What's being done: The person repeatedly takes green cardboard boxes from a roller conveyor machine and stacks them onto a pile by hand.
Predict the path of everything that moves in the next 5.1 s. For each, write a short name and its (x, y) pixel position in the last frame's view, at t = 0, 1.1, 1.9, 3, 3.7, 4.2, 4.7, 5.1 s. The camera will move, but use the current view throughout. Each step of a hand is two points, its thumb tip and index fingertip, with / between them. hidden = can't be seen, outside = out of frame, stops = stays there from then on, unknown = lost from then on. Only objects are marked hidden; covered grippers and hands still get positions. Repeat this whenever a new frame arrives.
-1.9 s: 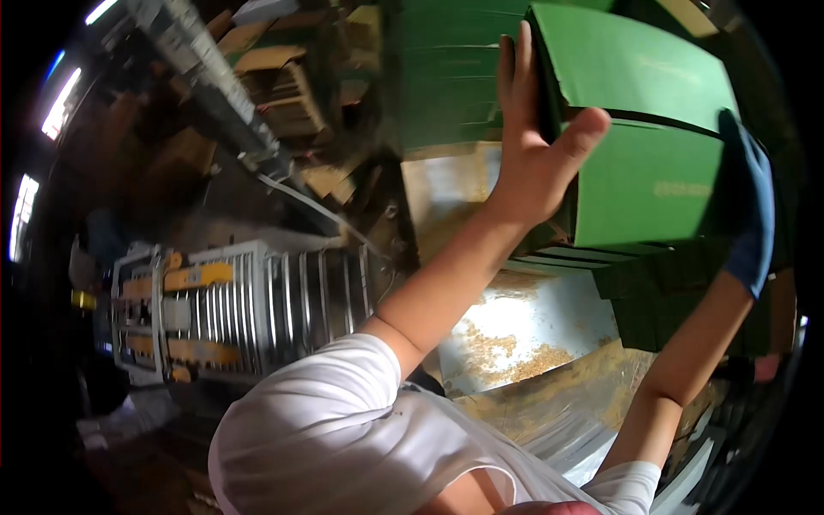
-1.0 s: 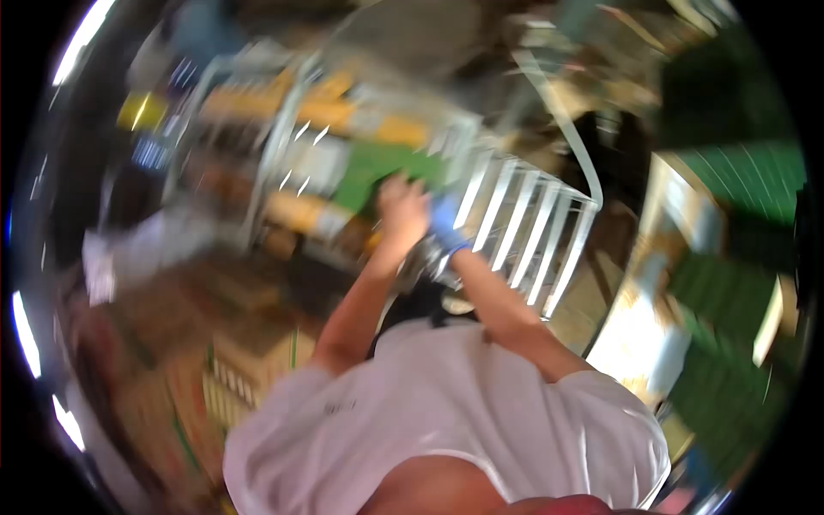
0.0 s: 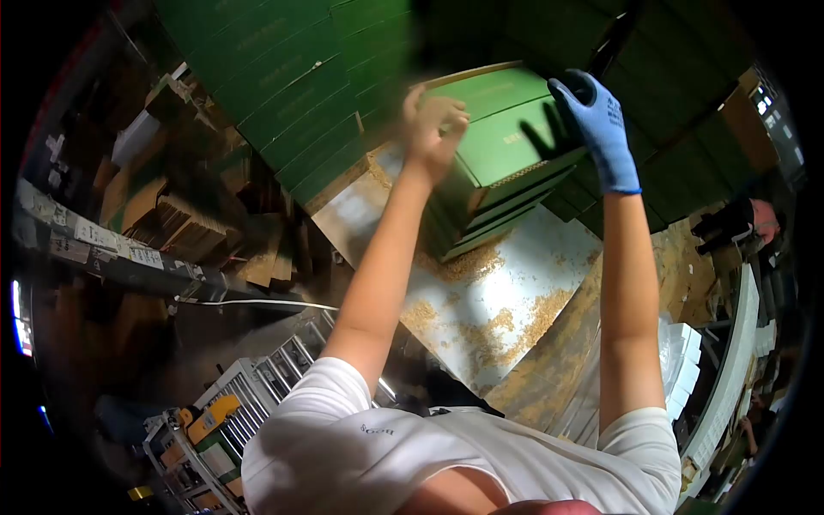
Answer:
green cardboard box: (505, 126) (255, 435) (239, 443) hidden hidden hidden hidden hidden
green cardboard box: (496, 206) (496, 206) (496, 206) (496, 206) (496, 206) (496, 206) (496, 206) (505, 150)
left hand: (471, 119)/(464, 117) (241, 449)/(233, 445) (245, 436)/(216, 430) outside (345, 514)/(344, 511) (273, 452)/(272, 445) (392, 238)/(360, 212) (457, 113)/(452, 115)
right hand: (544, 91)/(555, 81) (267, 406)/(265, 392) (265, 424)/(264, 415) (323, 400)/(323, 396) (364, 391)/(361, 386) (374, 385)/(371, 380) (596, 243)/(605, 221) (549, 138)/(557, 119)

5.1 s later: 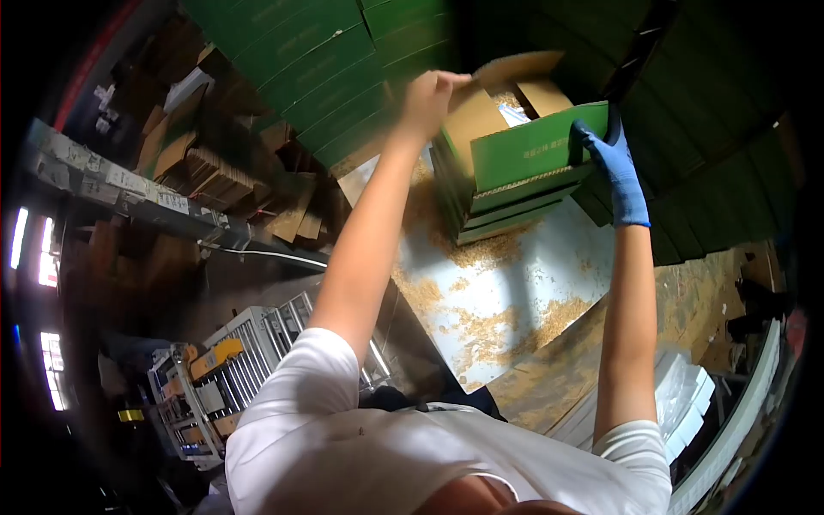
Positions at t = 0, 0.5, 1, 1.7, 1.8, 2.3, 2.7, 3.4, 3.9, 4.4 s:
green cardboard box: (521, 131) (519, 134) (291, 321) (235, 387) (231, 388) (224, 397) (204, 411) (185, 430) hidden hidden
left hand: (466, 85)/(467, 88) (473, 127)/(429, 102) (269, 352)/(221, 327) (254, 391)/(239, 384) (248, 387)/(235, 378) (285, 465)/(284, 461) (336, 506)/(337, 504) (219, 457)/(221, 456) unknown
right hand: (574, 124)/(590, 106) (580, 87)/(571, 90) (381, 250)/(385, 231) (260, 344)/(263, 334) (258, 342)/(261, 330) (254, 357)/(259, 345) (235, 377)/(243, 363) (318, 369)/(316, 350) unknown

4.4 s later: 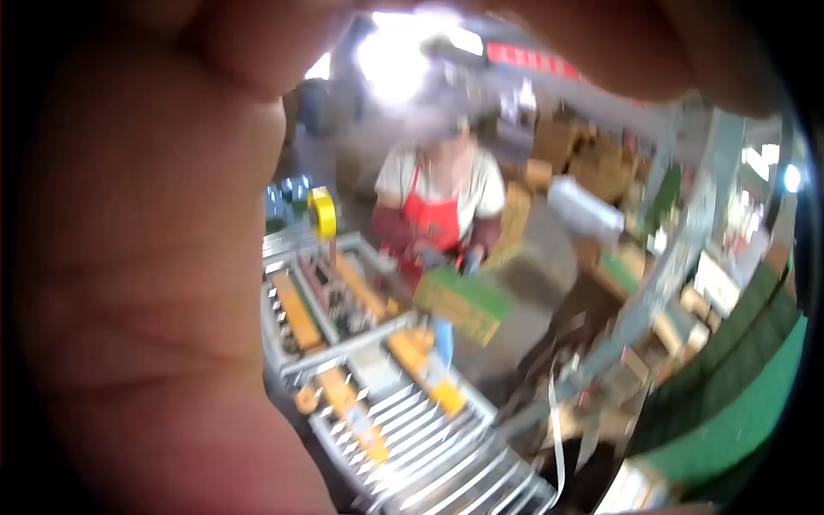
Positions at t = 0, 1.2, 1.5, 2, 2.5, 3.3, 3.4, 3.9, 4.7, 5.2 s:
green cardboard box: hidden hidden hidden hidden hidden hidden hidden (477, 488) (438, 421) (438, 421)

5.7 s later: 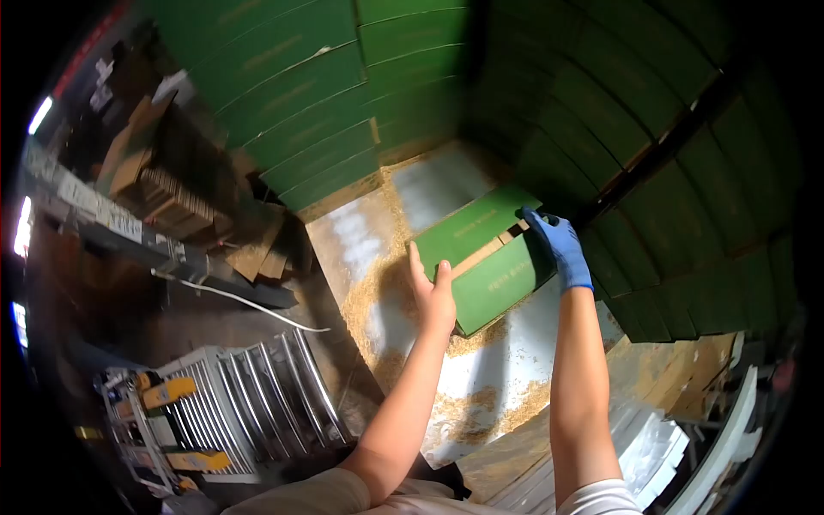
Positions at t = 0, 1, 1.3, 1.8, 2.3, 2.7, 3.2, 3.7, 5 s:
green cardboard box: (483, 260) (174, 426) (167, 424) (167, 424) (167, 424) hidden hidden hidden hidden
green cardboard box: (459, 292) (459, 292) (459, 292) (459, 292) (475, 269) (437, 289) (234, 407) (182, 422) hidden
left hand: (446, 265)/(413, 242) (190, 434)/(184, 427) (210, 424)/(202, 414) (420, 247)/(411, 232) (450, 279)/(446, 263) (377, 309)/(340, 282) (202, 420)/(193, 405) (201, 437)/(184, 426) (341, 442)/(343, 434)
right hand: (527, 215)/(534, 225) (199, 424)/(206, 407) (216, 424)/(218, 409) (501, 299)/(534, 265) (511, 238)/(532, 226) (468, 258)/(491, 248) (234, 414)/(249, 397) (206, 438)/(217, 424) unknown

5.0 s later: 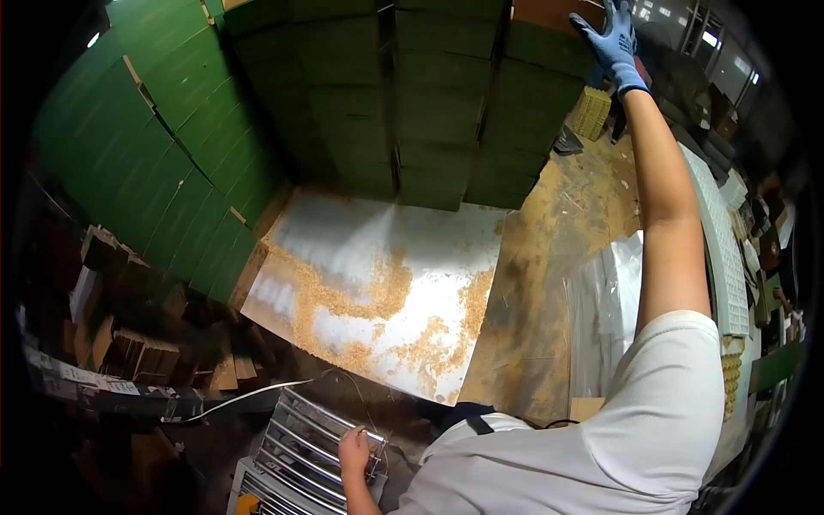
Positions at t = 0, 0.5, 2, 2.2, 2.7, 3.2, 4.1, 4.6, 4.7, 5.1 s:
green cardboard box: (554, 32) (554, 32) (559, 18) (600, 9) (607, 30) (620, 41) (325, 76) (343, 55) (336, 60) (232, 11)
stack of green cardboard boxes: (518, 135) (518, 135) (550, 134) (611, 64) (566, 88) (563, 110) (386, 222) (371, 200) stops
left hand: (364, 433)/(362, 427) (391, 430)/(386, 422) (600, 43)/(587, 3) (611, 50)/(595, 7) (642, 65)/(618, 24) (654, 96)/(631, 32) (194, 178)/(239, 128) (191, 71)/(223, 93) (194, 59)/(223, 85) (97, 76)/(112, 73)
right hand: (575, 20)/outside (618, 179)/(605, 183) (526, 131)/(513, 140) unknown

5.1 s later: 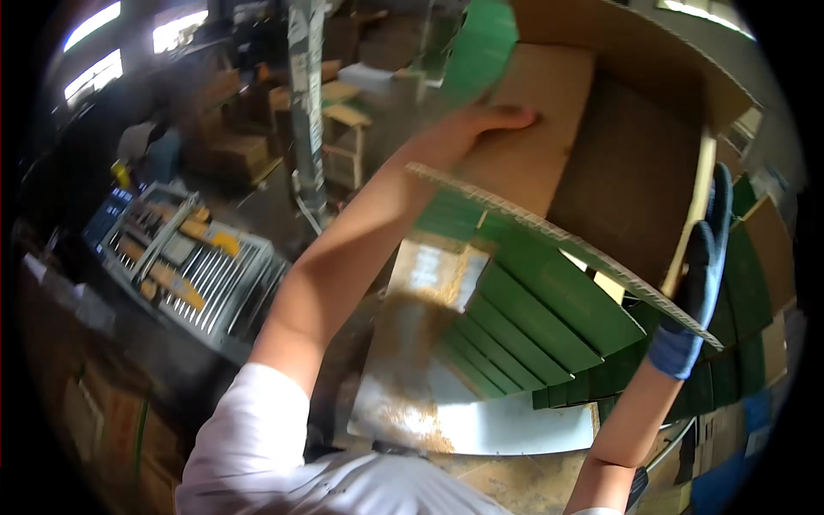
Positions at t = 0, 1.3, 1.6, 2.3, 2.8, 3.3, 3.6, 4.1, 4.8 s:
green cardboard box: (592, 167) (231, 265) (227, 273) (223, 265) (197, 239) (197, 228) (189, 230) hidden hidden
left hand: (527, 108)/(534, 106) (246, 291)/(245, 264) (251, 288)/(262, 280) (248, 297)/(253, 284) (211, 285)/(210, 270) (220, 334)/(222, 330) (268, 315)/(276, 309) (558, 211)/(584, 168) (569, 224)/(606, 243)
right hand: (705, 212)/(719, 169) (278, 307)/(292, 273) (277, 308)/(282, 288) (262, 301)/(277, 288) (221, 260)/(233, 252) (210, 260)/(217, 254) (381, 348)/(404, 342) (597, 309)/(643, 284) (606, 306)/(622, 277)

